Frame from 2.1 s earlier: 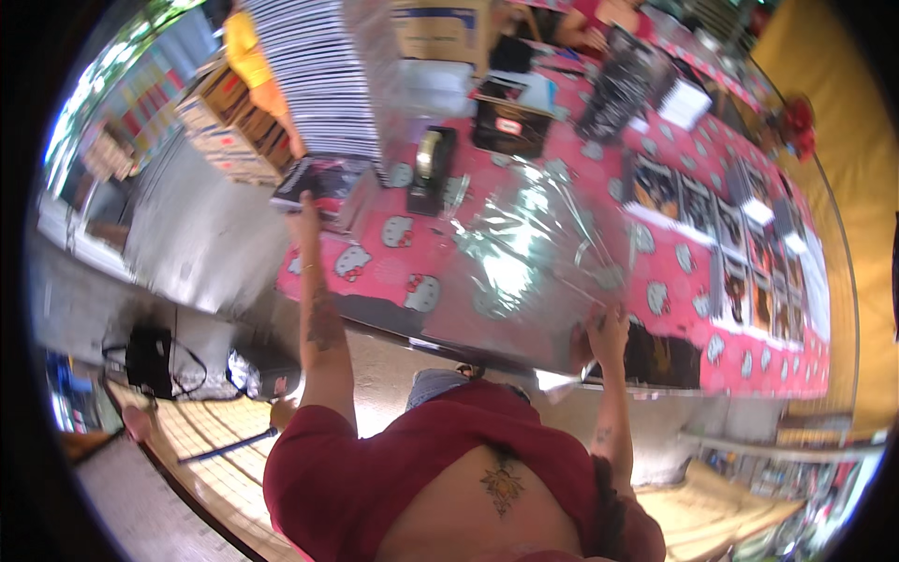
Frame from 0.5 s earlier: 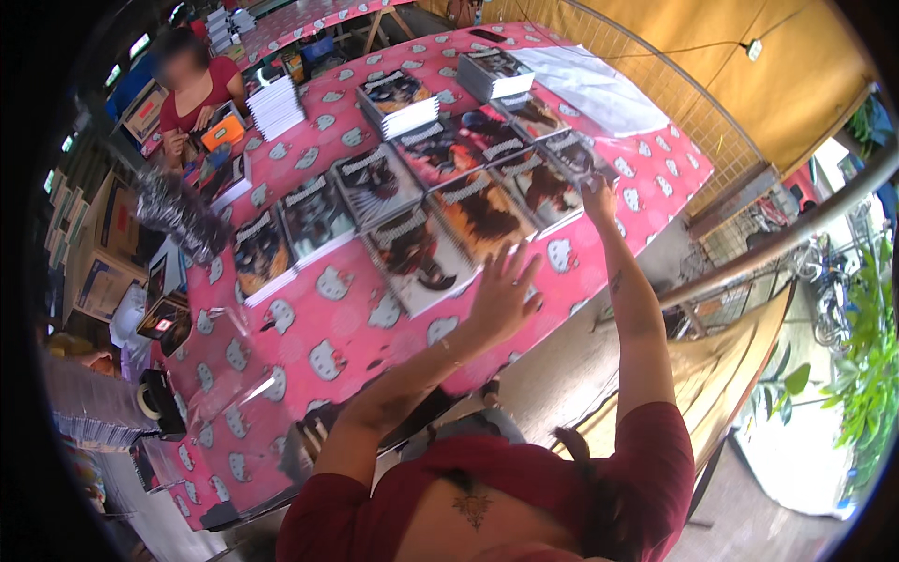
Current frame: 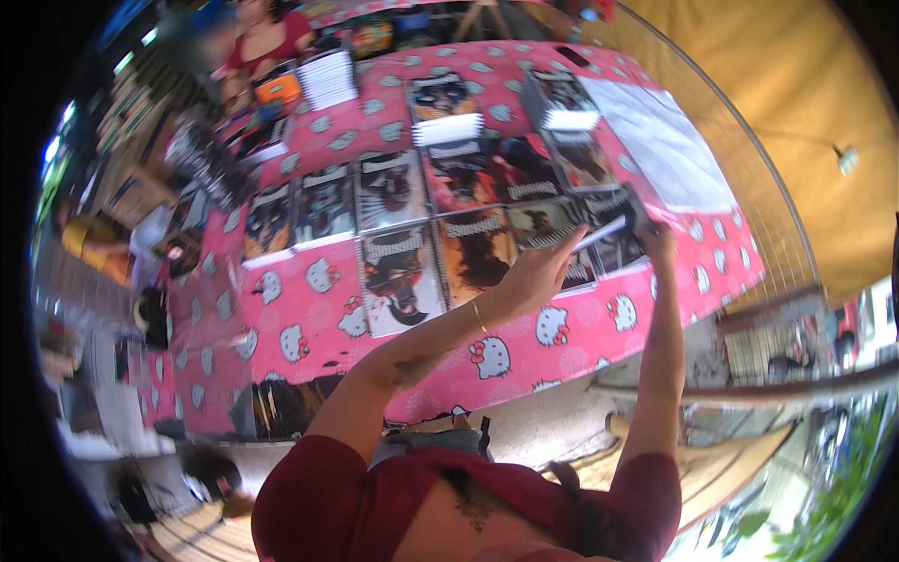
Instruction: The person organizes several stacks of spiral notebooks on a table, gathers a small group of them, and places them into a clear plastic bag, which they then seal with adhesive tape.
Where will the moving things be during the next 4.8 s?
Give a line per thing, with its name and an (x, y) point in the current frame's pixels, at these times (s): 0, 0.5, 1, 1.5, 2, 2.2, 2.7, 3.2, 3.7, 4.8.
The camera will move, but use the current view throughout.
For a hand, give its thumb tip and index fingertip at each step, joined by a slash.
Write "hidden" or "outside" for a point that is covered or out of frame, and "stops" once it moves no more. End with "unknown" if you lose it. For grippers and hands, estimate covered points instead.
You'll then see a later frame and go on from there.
gray knight notebook: (617, 225) (332, 354) (335, 341) hidden hidden hidden hidden hidden hidden hidden
red archer notebook: (559, 230) (288, 389) (295, 362) hidden hidden hidden hidden hidden hidden hidden
orange warrior notebook: (478, 253) (478, 253) (471, 260) (295, 360) (295, 355) (295, 355) hidden hidden hidden hidden
Spartan helmet notebook: (402, 278) (402, 278) (402, 278) (260, 386) (307, 361) (305, 366) hidden hidden hidden hidden
teal armored warrior notebook: (324, 205) (324, 205) (324, 205) (324, 205) (324, 205) (324, 205) (296, 351) hidden hidden hidden
bearded king notebook: (268, 222) (268, 222) (268, 222) (268, 222) (268, 222) (268, 222) (169, 284) (282, 353) (282, 353) hidden
red samurai notebook: (462, 174) (462, 174) (462, 174) (462, 174) (462, 174) (462, 174) (462, 174) (459, 177) (398, 191) hidden
feather headdress notebook: (391, 190) (391, 190) (391, 190) (391, 190) (391, 190) (391, 190) (391, 190) (383, 195) (231, 229) (288, 345)
left hand: (570, 261)/(583, 231) (283, 312)/(273, 325) (379, 310)/(369, 303) (254, 323)/(258, 308) (291, 353)/(267, 336) (262, 296)/(239, 290) (155, 285)/(157, 271) (362, 225)/(345, 221) (194, 226)/(183, 210) (515, 191)/(491, 175)
right hand: (635, 233)/(652, 218) (359, 382)/(357, 337) (496, 302)/(486, 276) (330, 393)/(321, 377) (333, 367)/(336, 346) (326, 266)/(318, 237) (315, 391)/(306, 375) (466, 197)/(493, 174) (418, 222)/(434, 171) (592, 171)/(614, 168)

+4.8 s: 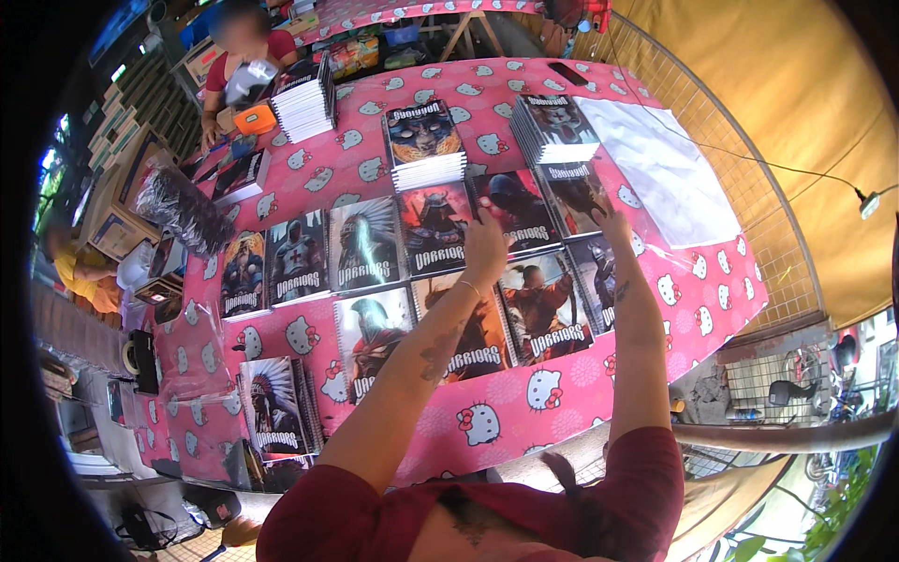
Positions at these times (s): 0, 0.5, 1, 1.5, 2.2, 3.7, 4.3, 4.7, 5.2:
hooded assassin notebook: (513, 209) (258, 320) (281, 403) (271, 405) (271, 405) hidden hidden hidden hidden
beige warrior notebook: (577, 198) (485, 272) (302, 431) (302, 431) hidden hidden hidden hidden hidden
gray knight notebook: (598, 281) (598, 281) (598, 281) (609, 268) (275, 424) hidden hidden hidden hidden
red archer notebook: (545, 305) (545, 305) (545, 305) (539, 300) (156, 418) hidden hidden hidden hidden
teal armored warrior notebook: (299, 257) (299, 257) (299, 257) (299, 257) (299, 257) (250, 284) (288, 435) hidden hidden
bearded king notebook: (243, 273) (243, 273) (243, 273) (243, 273) (243, 273) (255, 276) (279, 406) (274, 406) hidden
red samurai notebook: (435, 228) (435, 228) (435, 228) (435, 228) (435, 228) (435, 228) (435, 228) (437, 222) (274, 420)
feather headdress notebook: (365, 243) (365, 243) (365, 243) (365, 243) (365, 243) (365, 243) (365, 243) (368, 236) (190, 369)
left hand: (512, 236)/(486, 217) (250, 350)/(255, 301) (271, 426)/(242, 407) (542, 354)/(549, 330) (207, 475)/(185, 461) (245, 323)/(247, 302) (267, 456)/(255, 435) (353, 268)/(337, 263) (203, 414)/(190, 380)
right hand: (597, 206)/(620, 201) (527, 325)/(549, 257) (335, 415)/(332, 384) (587, 290)/(604, 267) (318, 408)/(285, 404) (290, 287)/(284, 275) (363, 267)/(363, 246) (419, 223)/(430, 213) (308, 408)/(280, 399)

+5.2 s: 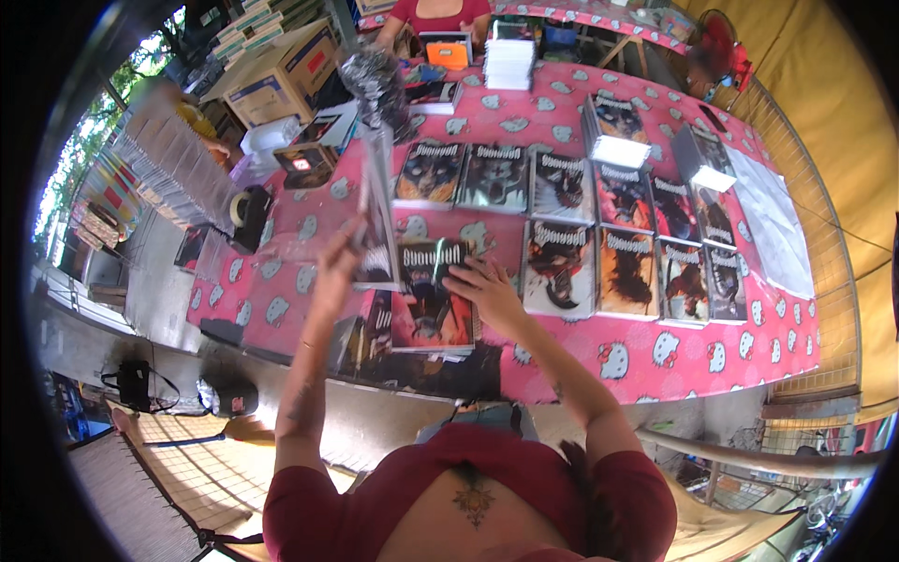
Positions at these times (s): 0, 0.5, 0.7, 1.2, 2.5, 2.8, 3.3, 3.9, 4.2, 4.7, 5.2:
red samurai notebook: (433, 294) (460, 292) (464, 306) hidden hidden hidden hidden hidden hidden hidden hidden
feather headdress notebook: (377, 208) (411, 287) (421, 287) (407, 289) (407, 289) hidden hidden hidden hidden hidden hidden
hooded assassin notebook: (676, 209) (676, 209) (676, 209) (676, 209) (345, 245) (396, 282) (415, 293) (415, 293) (415, 293) hidden hidden
beige warrior notebook: (714, 218) (714, 218) (714, 218) (714, 218) (531, 247) (447, 287) hidden hidden hidden hidden hidden
gray knight notebook: (725, 285) (725, 285) (725, 285) (725, 285) (725, 285) (725, 285) (725, 285) (711, 278) (704, 274) (577, 282) (454, 288)
red archer notebook: (684, 281) (684, 281) (684, 281) (684, 281) (684, 281) (684, 281) (684, 281) (680, 276) (613, 319) (396, 293) (376, 315)
orange warrior notebook: (627, 273) (627, 273) (627, 273) (627, 273) (627, 273) (627, 273) (627, 273) (627, 273) (627, 273) (627, 273) (647, 269)
left hand: (362, 257)/(363, 220) (389, 282)/(398, 276) (391, 275)/(401, 272) (484, 219)/(474, 198) (299, 206)/(303, 184) (384, 273)/(378, 257) (403, 260)/(384, 237) (669, 313)/(689, 286) (549, 239)/(565, 238) (480, 267)/(466, 237) (544, 309)/(552, 289)
right hand: (476, 293)/(455, 274) (452, 298)/(479, 281) (462, 277)/(472, 262) (617, 215)/(636, 199) (572, 202)/(551, 182) (442, 239)/(454, 214) (493, 295)/(516, 259) (722, 299)/(735, 289) (714, 298)/(746, 275) (532, 301)/(544, 264) (665, 300)/(668, 293)

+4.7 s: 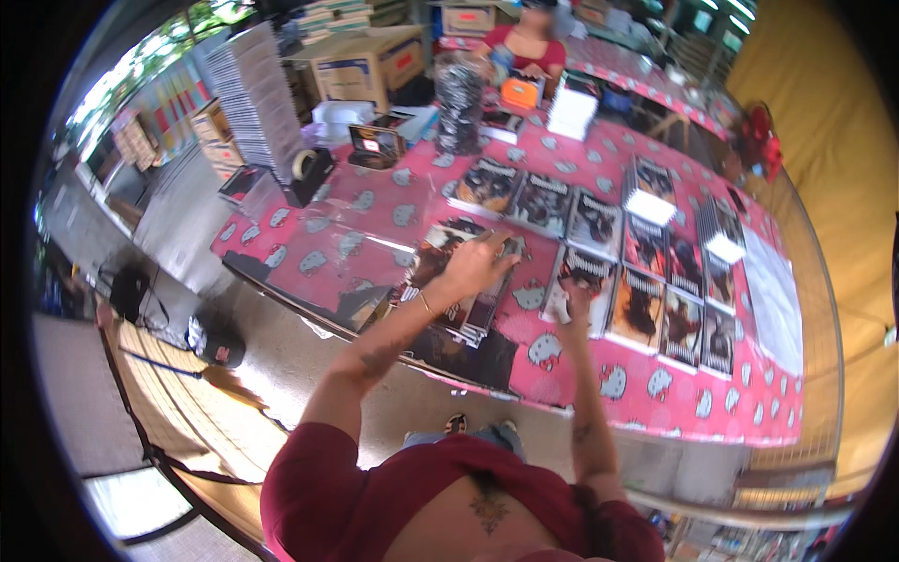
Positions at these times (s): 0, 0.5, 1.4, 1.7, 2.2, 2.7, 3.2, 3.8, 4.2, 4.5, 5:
gray knight notebook: (595, 291) (487, 279) hidden hidden hidden hidden hidden hidden hidden hidden hidden
red archer notebook: (442, 264) (424, 274) (424, 274) (424, 274) hidden hidden hidden hidden hidden hidden hidden
orange warrior notebook: (638, 309) (652, 302) (485, 285) (485, 285) (485, 285) hidden hidden hidden hidden hidden hidden
Spartan helmet notebook: (580, 288) (585, 289) (451, 279) (451, 279) hidden hidden hidden hidden hidden hidden hidden
teal armored warrior notebook: (542, 204) (542, 204) (531, 197) (538, 184) hidden hidden hidden hidden hidden hidden hidden
bearded king notebook: (486, 187) (486, 187) (477, 184) (446, 142) (450, 260) (450, 260) (450, 260) hidden hidden hidden hidden
red samurai notebook: (645, 246) (645, 246) (645, 246) (645, 246) (645, 246) (633, 245) (547, 230) (500, 304) hidden hidden hidden
feather headdress notebook: (596, 225) (596, 225) (596, 225) (596, 225) (596, 225) (580, 219) (439, 164) (464, 265) (456, 267) (458, 258) (458, 258)
left hand: (516, 264)/(510, 236) (561, 315)/(570, 300) (456, 192)/(444, 187) (425, 135)/(421, 129) (492, 205)/(495, 188) (561, 226)/(551, 217) (452, 76)/(472, 68) (457, 222)/(446, 217) (404, 237)/(420, 257) (434, 370)/(434, 364) (395, 314)/(402, 316)
right hand: (549, 311)/(566, 279) (664, 333)/(667, 328) (546, 231)/(546, 211) (561, 216)/(561, 208) (583, 253)/(593, 240) (633, 266)/(660, 251) (566, 266)/(584, 228) (503, 242)/(507, 238) (495, 265)/(508, 264) (461, 211)/(483, 193) (516, 181)/(516, 177)

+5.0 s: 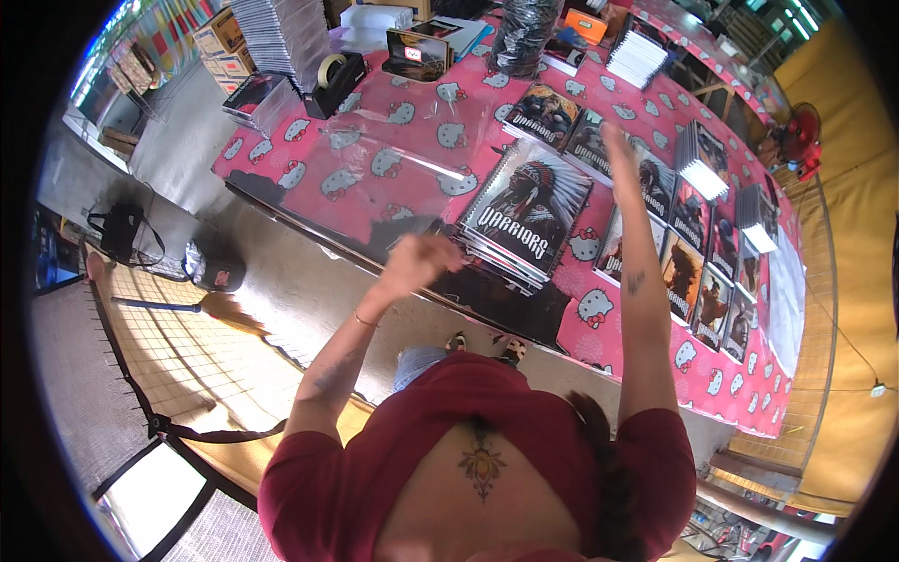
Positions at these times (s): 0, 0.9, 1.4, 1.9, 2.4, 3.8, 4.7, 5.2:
hooded assassin notebook: (722, 232) (722, 232) (709, 225) (750, 215) (576, 148) (663, 251) hidden hidden
beige warrior notebook: (747, 261) (747, 261) (747, 261) (742, 262) (767, 255) hidden hidden hidden
gray knight notebook: (737, 327) (737, 327) (737, 327) (737, 327) (737, 327) (748, 307) hidden hidden
red archer notebook: (711, 309) (711, 309) (711, 309) (711, 309) (711, 309) (733, 235) (542, 201) (542, 201)
orange warrior notebook: (680, 278) (680, 278) (680, 278) (680, 278) (680, 278) (680, 278) (678, 276) (640, 176)
Spartan helmet notebook: (622, 250) (622, 250) (622, 250) (622, 250) (622, 250) (622, 250) (621, 244) (504, 81)
left hand: (455, 254)/(459, 255) (487, 218)/(490, 183) (696, 228)/(673, 206) (725, 216)/(725, 209) (535, 162)/(503, 96) (708, 246)/(706, 232) (611, 284)/(623, 266) (512, 193)/(530, 164)
right hand: (607, 129)/(598, 121) (669, 247)/(677, 245) (721, 229)/(720, 228) (732, 264)/(740, 263) (774, 273)/(783, 267) (756, 319)/(759, 312) (659, 277)/(669, 268) (660, 223)/(665, 197)

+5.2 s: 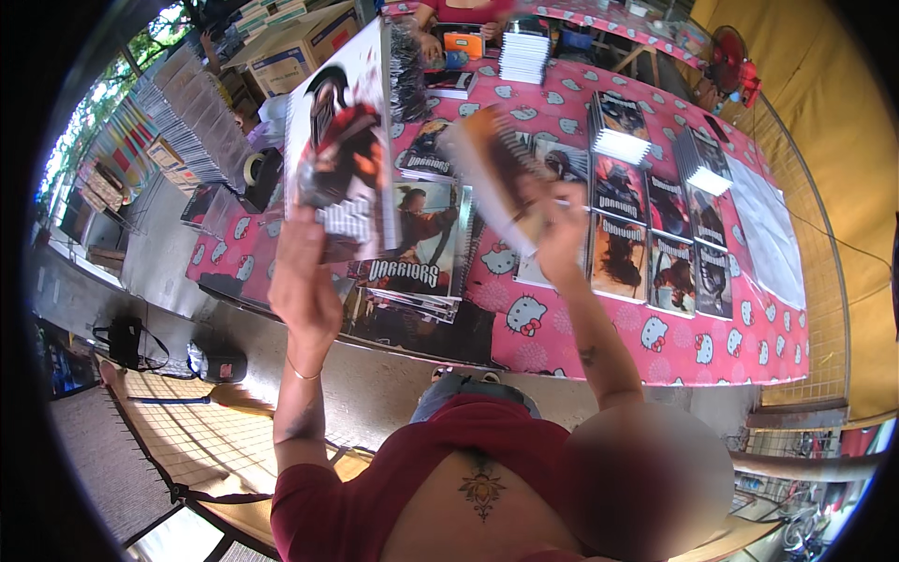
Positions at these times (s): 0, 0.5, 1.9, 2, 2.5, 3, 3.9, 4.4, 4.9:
orange warrior notebook: (499, 176) (475, 260) hidden hidden hidden hidden hidden hidden hidden
Spartan helmet notebook: (341, 148) (413, 263) hidden hidden hidden hidden hidden hidden hidden
teal armored warrior notebook: (495, 158) (494, 157) (454, 224) (454, 224) (454, 224) hidden hidden hidden hidden
bearded king notebook: (428, 149) (432, 149) (397, 242) (397, 242) (397, 242) hidden hidden hidden hidden
red samurai notebook: (620, 188) (620, 188) (613, 169) (622, 152) (577, 176) (459, 241) (439, 240) hidden hidden
feather headdress notebook: (563, 164) (563, 164) (558, 172) (554, 173) (416, 81) (401, 233) (409, 209) stops
hooded assassin notebook: (667, 207) (667, 207) (667, 207) (667, 207) (667, 207) (667, 207) (667, 207) (634, 213) (645, 185)
beige warrior notebook: (707, 218) (707, 218) (707, 218) (707, 218) (707, 218) (707, 218) (707, 218) (707, 218) (703, 183)
left hand: (322, 249)/(315, 224) (402, 170)/(406, 147) (545, 191)/(531, 184) (538, 191)/(522, 186) (368, 139)/(338, 92) (365, 208)/(365, 203) (359, 174)/(342, 148) (627, 207)/(633, 185) (628, 204)/(625, 192)
right hand: (539, 212)/(523, 185) (479, 185)/(475, 166) (626, 171)/(622, 167) (647, 184)/(646, 171) (587, 182)/(594, 162) (471, 222)/(487, 205) (589, 197)/(620, 186) (662, 208)/(665, 204) (714, 215)/(720, 204)

